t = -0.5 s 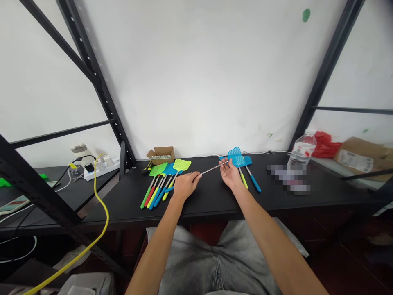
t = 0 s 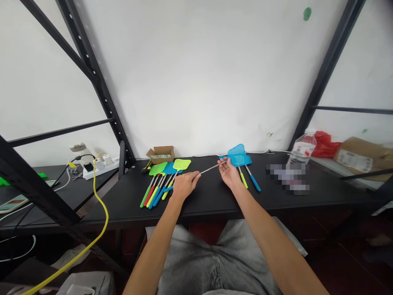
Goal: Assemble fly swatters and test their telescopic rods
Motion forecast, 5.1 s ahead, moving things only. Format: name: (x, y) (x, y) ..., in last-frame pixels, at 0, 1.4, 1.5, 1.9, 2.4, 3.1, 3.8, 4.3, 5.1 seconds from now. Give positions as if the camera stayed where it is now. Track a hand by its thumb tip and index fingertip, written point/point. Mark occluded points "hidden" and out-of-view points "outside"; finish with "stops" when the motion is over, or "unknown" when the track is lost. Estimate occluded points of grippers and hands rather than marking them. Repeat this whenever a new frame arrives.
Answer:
blue telescopic fly swatter: (208, 170) (207, 168) (207, 169) (207, 170) (207, 170) (212, 169) stops
right hand: (228, 158)/(226, 159) (225, 158)/(220, 159) (231, 157)/(222, 159) (230, 158)/(227, 160) (211, 166)/(209, 167) (221, 160)/(220, 164) (209, 167)/(207, 170) (219, 161)/(216, 165) (220, 161)/(216, 164)

